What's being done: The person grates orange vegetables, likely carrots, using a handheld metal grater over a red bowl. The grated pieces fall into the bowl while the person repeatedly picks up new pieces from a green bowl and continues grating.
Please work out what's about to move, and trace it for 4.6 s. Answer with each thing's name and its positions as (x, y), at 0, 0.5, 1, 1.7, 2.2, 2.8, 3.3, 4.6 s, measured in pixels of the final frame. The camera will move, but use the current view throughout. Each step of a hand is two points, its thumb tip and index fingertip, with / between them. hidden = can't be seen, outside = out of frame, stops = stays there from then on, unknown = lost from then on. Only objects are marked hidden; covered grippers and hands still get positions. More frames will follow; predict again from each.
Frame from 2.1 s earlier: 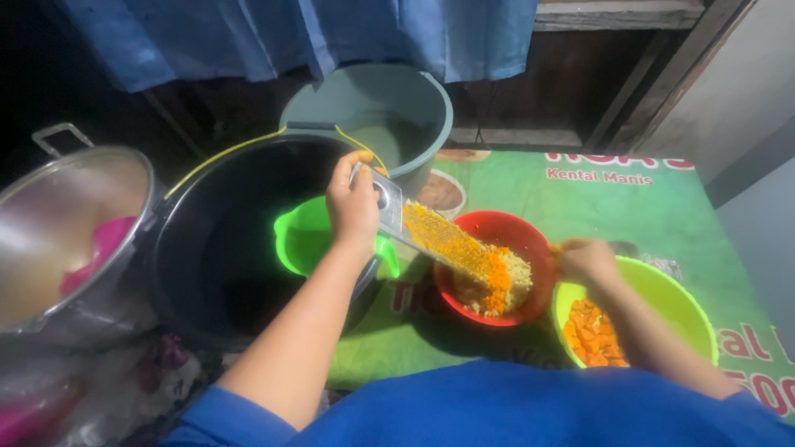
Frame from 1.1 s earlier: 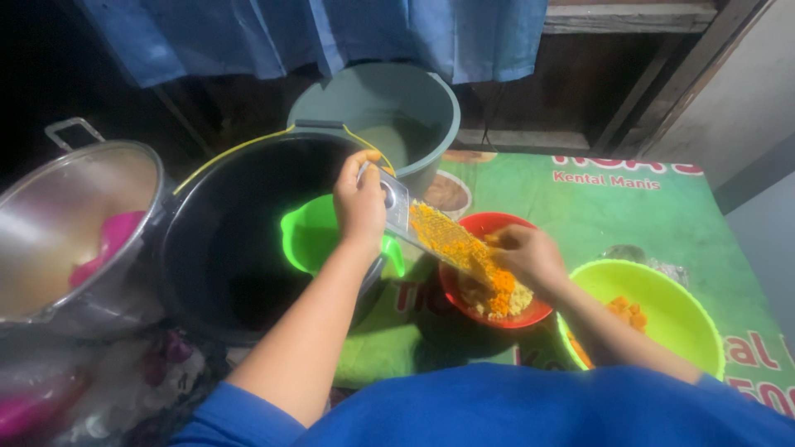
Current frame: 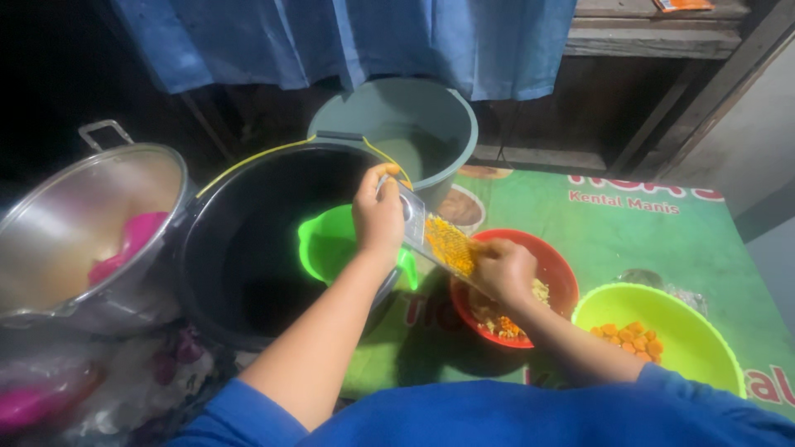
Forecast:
orange vegetable piece: (477, 248) (466, 237) (487, 252) (483, 250) (482, 251) (458, 242) (471, 247) (461, 240)
right hand: (475, 255)/(475, 247) (467, 248)/(466, 237) (495, 260)/(491, 250) (480, 254)/(476, 245) (482, 254)/(478, 246) (466, 254)/(462, 241) (469, 252)/(468, 241) (459, 256)/(460, 239)

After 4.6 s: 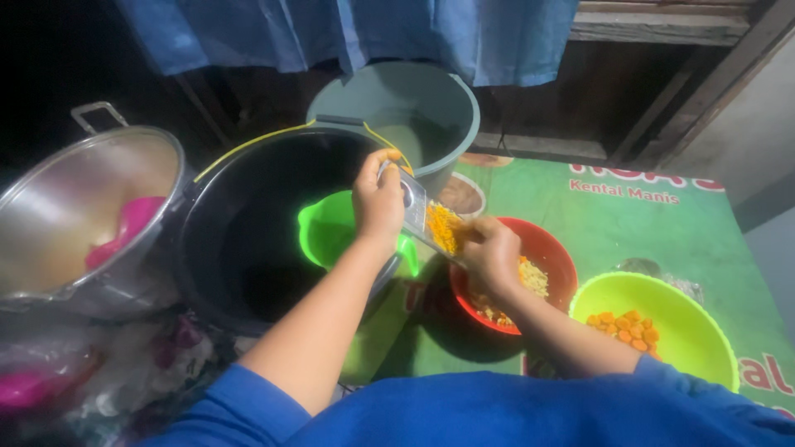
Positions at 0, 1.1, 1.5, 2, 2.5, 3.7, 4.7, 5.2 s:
orange vegetable piece: (465, 228) (513, 263) (474, 246) (491, 252) (480, 243) (461, 226) (472, 233) (475, 231)
right hand: (463, 244)/(464, 227) (510, 280)/(514, 261) (472, 256)/(471, 247) (487, 260)/(490, 252) (482, 249)/(480, 242) (467, 239)/(459, 228) (475, 241)/(470, 231) (478, 237)/(473, 228)

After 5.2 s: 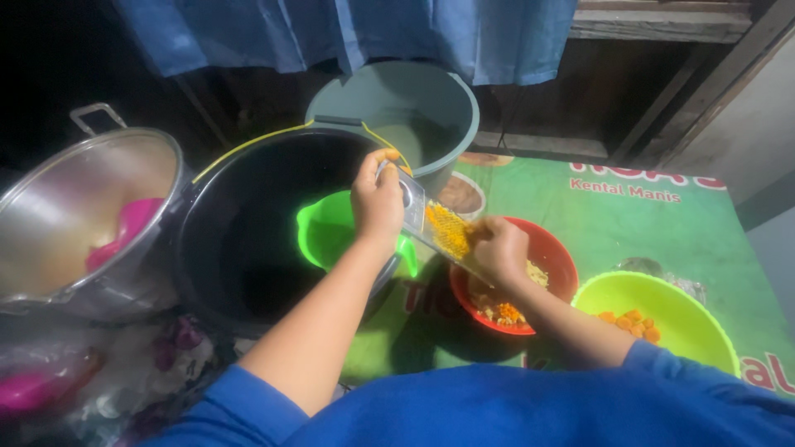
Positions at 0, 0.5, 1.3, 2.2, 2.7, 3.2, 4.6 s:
orange vegetable piece: (473, 231) (482, 239) (447, 215) (487, 243) (479, 242) (493, 257) hidden
right hand: (476, 237)/(472, 228) (488, 244)/(482, 237) (463, 234)/(447, 218) (493, 251)/(485, 245) (482, 248)/(475, 241) (497, 261)/(494, 257) (456, 245)/(452, 238)

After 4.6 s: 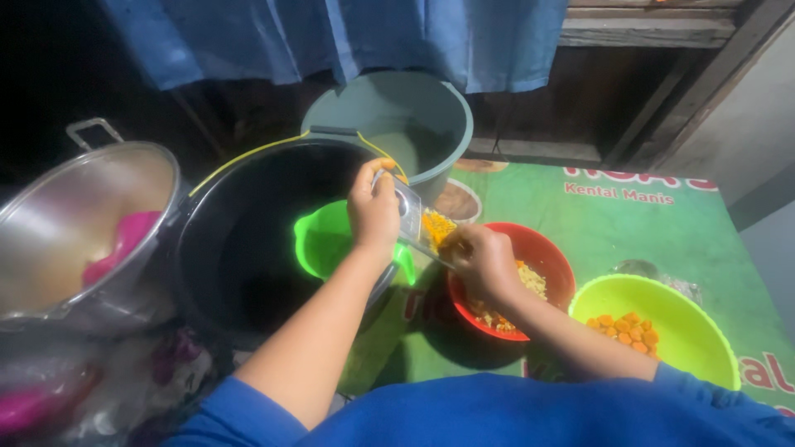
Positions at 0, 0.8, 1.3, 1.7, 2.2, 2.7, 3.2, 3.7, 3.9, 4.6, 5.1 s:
flat metal grater: (435, 232) (438, 234) (438, 235) (438, 235) (439, 236) (441, 236) (433, 230) (451, 240) stops
right hand: (453, 251)/(450, 244) (463, 254)/(461, 250) (478, 274)/(477, 267) (480, 277)/(480, 271) (482, 275)/(484, 276) (475, 261)/(467, 258) (438, 254)/(435, 243) (514, 297)/(515, 281) (513, 281)/(517, 267) (592, 326)/(591, 321) (546, 268)/(550, 262)

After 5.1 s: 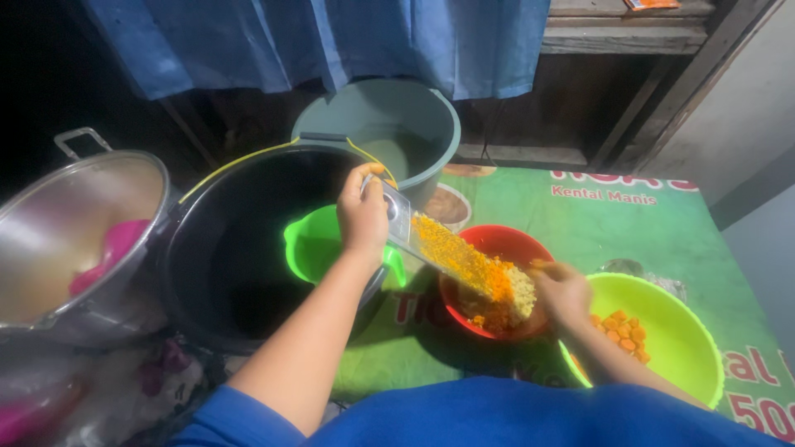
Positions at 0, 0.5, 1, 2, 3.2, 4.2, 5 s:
flat metal grater: (436, 243) (425, 240) (425, 240) (425, 241) (420, 239) (424, 242) (420, 237)
orange vegetable piece: (538, 264) (470, 257) (476, 254) (477, 251) (433, 230) (468, 260) (437, 232)
right hand: (533, 269)/(537, 263) (466, 256)/(465, 262) (475, 257)/(474, 258) (476, 252)/(475, 253) (435, 243)/(435, 240) (468, 266)/(468, 263) (442, 256)/(438, 247)

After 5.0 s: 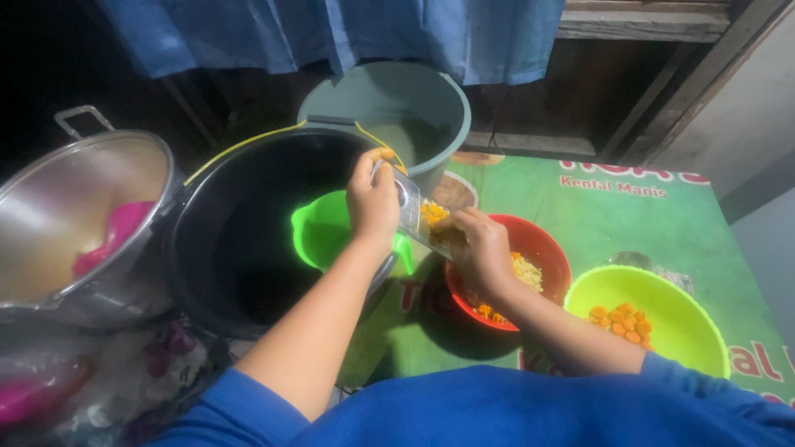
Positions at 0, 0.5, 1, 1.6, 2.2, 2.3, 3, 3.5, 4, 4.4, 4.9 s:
orange vegetable piece: (448, 220) (447, 226) (486, 246) (466, 230) (442, 215) (459, 227) (484, 240) (454, 211) (456, 213) (474, 226) (455, 207)
right hand: (453, 244)/(449, 235) (456, 247)/(453, 234) (486, 249)/(486, 248) (470, 237)/(470, 229) (450, 234)/(448, 219) (459, 237)/(461, 223) (484, 245)/(485, 240) (460, 224)/(460, 218) (459, 221)/(461, 213) (475, 230)/(478, 226) (459, 215)/(458, 211)

